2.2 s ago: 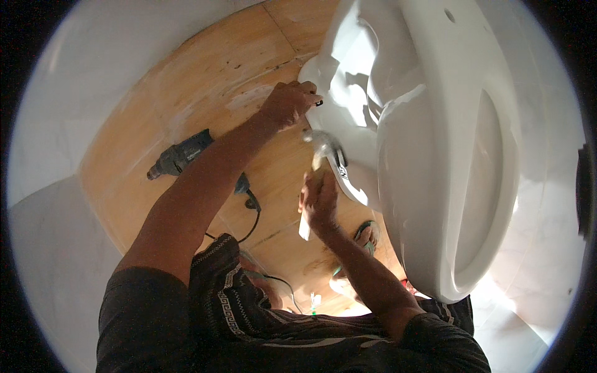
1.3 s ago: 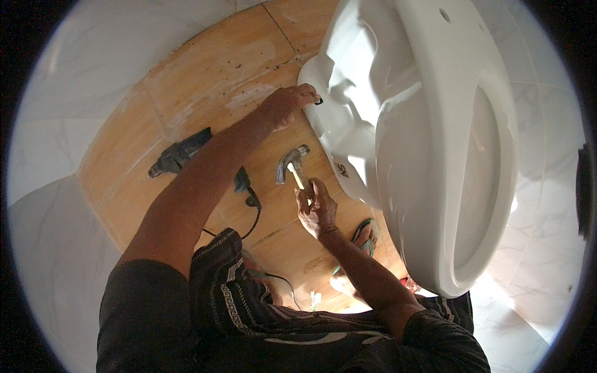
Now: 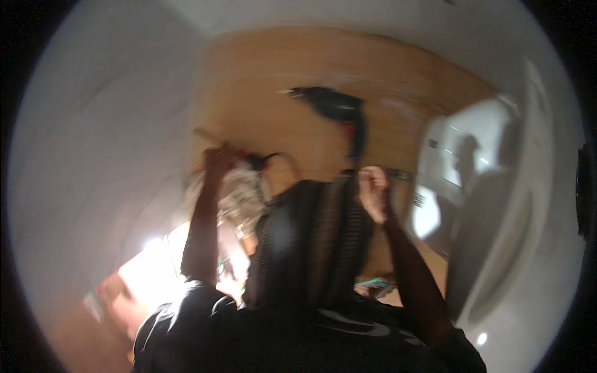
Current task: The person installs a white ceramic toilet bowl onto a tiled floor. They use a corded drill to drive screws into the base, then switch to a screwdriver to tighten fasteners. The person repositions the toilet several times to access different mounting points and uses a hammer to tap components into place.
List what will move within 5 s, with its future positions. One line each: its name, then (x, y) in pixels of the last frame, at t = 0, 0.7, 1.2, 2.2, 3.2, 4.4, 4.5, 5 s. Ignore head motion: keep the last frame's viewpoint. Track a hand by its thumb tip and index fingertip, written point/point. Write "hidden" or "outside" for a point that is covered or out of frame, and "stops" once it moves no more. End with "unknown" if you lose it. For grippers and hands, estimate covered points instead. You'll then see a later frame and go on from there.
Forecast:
red and black screwdriver: (238, 155) (399, 72) (483, 130) (467, 132) (474, 153) (472, 143) (474, 146) (475, 138)
left hand: (237, 141)/(235, 146) (387, 56)/(389, 69) (413, 117)/(419, 111) (427, 158)/(437, 146) (462, 157)/(471, 155) (464, 153)/(466, 154) (465, 155)/(466, 154) (466, 151)/(463, 148)
right hand: (369, 171)/(369, 169) (408, 101)/(409, 95) (492, 129)/(489, 125) (473, 139)/(473, 133) (478, 161)/(477, 160) (488, 161)/(490, 162) (489, 159)/(492, 163) (487, 150)/(493, 150)

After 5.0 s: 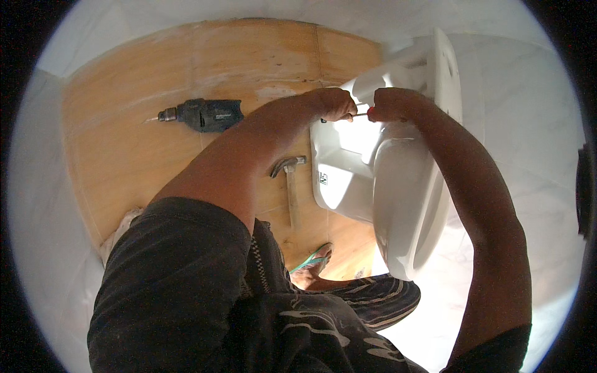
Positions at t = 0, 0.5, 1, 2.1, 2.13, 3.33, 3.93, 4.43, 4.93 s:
red and black screwdriver: (364, 114) (364, 117) (367, 112) (110, 147) stops
dark blue corded drill: (209, 115) (209, 115) (209, 115) (242, 138) (245, 140) (286, 161) (274, 158) (337, 135) (363, 116)
left hand: (352, 122)/(349, 119) (350, 124)/(348, 118) (353, 117)/(352, 114) (127, 162)/(113, 163) (131, 156)/(115, 154) (269, 104)/(279, 120) (249, 101)/(266, 117) (336, 100)/(331, 124) (378, 95)/(368, 93)
right hand: (377, 119)/(383, 116) (378, 126)/(380, 125) (380, 113)/(378, 106) (262, 156)/(262, 163) (263, 160)/(264, 166) (289, 196)/(282, 195) (274, 184)/(294, 160) (334, 142)/(345, 143) (372, 106)/(367, 112)

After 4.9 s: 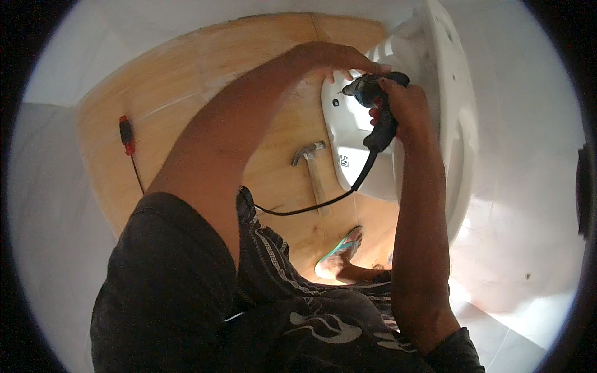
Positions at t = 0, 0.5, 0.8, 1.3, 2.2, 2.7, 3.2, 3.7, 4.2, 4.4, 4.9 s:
dark blue corded drill: (375, 93) (375, 97) (373, 97) (373, 99) (373, 99) (367, 99) (367, 98) (366, 94) stops
left hand: (386, 71)/(377, 71) (364, 107)/(386, 79) (364, 105)/(383, 77) (360, 105)/(381, 80) (364, 103)/(385, 74) (312, 99)/(328, 87) (314, 104)/(333, 101) (323, 102)/(329, 96) (323, 105)/(331, 97) (322, 100)/(330, 91) (377, 56)/(380, 77)
right hand: (382, 82)/(378, 89) (375, 84)/(369, 83) (373, 85)/(368, 83) (371, 77)/(364, 80) (368, 78)/(363, 75) (364, 89)/(366, 89) (369, 91)/(366, 95) (370, 86)/(369, 95) (363, 87)/(373, 89) (356, 81)/(365, 84) (366, 82)/(375, 86)

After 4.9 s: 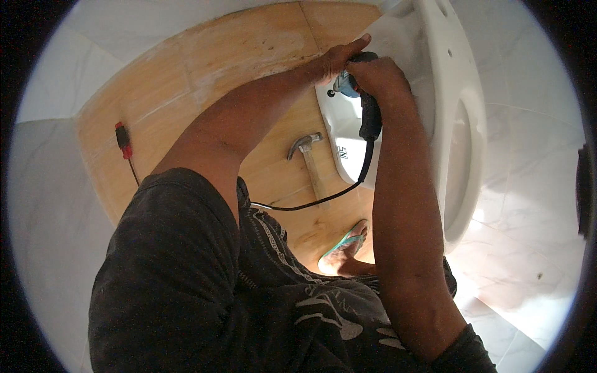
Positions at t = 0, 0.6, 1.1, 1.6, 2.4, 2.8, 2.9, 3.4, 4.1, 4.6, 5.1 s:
red and black screwdriver: (129, 158) (129, 158) (129, 158) (129, 158) (129, 158) (129, 158) (129, 158) (129, 158) (136, 154) (219, 74) (419, 54)
dark blue corded drill: (356, 81) (358, 83) (381, 67) (235, 139) (222, 150) (198, 131) (199, 130) (201, 132) (191, 123) stops
left hand: (368, 41)/(375, 63) (370, 45)/(375, 65) (389, 29)/(386, 29) (182, 92)/(219, 95) (186, 111)/(207, 114) (170, 113)/(180, 123) (170, 109)/(179, 123) (164, 123)/(167, 134) (144, 177)/(140, 177) (178, 113)/(179, 100) (377, 58)/(377, 57)
right hand: (354, 70)/(367, 73) (349, 61)/(363, 72) (376, 62)/(387, 70) (246, 153)/(267, 117) (237, 173)/(240, 158) (279, 172)/(288, 165) (294, 170)/(302, 165) (275, 178)/(285, 176) (258, 178)/(265, 172) (279, 51)/(289, 4) (437, 65)/(431, 38)

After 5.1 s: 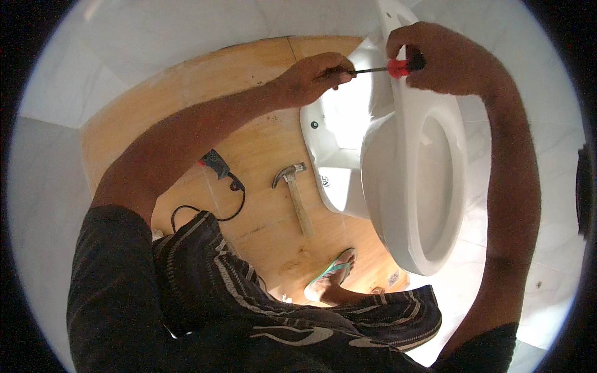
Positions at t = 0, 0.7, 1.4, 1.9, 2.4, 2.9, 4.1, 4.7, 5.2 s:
red and black screwdriver: (382, 69) (341, 93) (336, 98) (340, 102) (343, 98) (346, 100) (345, 95) (340, 95) (343, 104)
left hand: (345, 79)/(348, 78) (315, 113)/(317, 112) (317, 119)/(318, 119) (317, 120)/(319, 121) (316, 119)/(318, 121) (328, 121)/(323, 120) (319, 119)/(323, 118) (312, 122)/(318, 117) (313, 123)/(315, 116)
right hand: (402, 78)/(394, 50) (352, 83)/(346, 72) (347, 84)/(341, 79) (345, 86)/(340, 81) (349, 81)/(348, 74) (361, 96)/(363, 91) (354, 89)/(352, 80) (365, 91)/(363, 87) (363, 107)/(359, 99)

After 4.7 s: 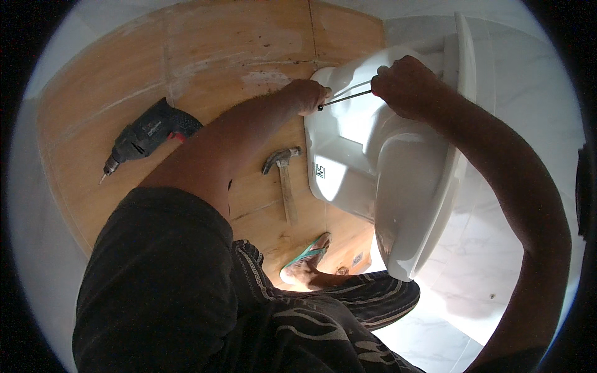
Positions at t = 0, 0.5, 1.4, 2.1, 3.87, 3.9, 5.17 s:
red and black screwdriver: (365, 93) (368, 106) (372, 106) (368, 106) (366, 109) (365, 111) (353, 105)
left hand: (313, 104)/(319, 100) (313, 105)/(317, 98) (315, 110)/(321, 100) (365, 112)/(366, 109) (316, 104)/(312, 98) (317, 105)/(313, 99) (312, 106)/(312, 96)
right hand: (392, 97)/(390, 93) (387, 114)/(384, 104) (392, 105)/(390, 99) (385, 121)/(381, 115) (371, 120)/(384, 121) (372, 124)/(383, 123) (367, 110)/(372, 113)

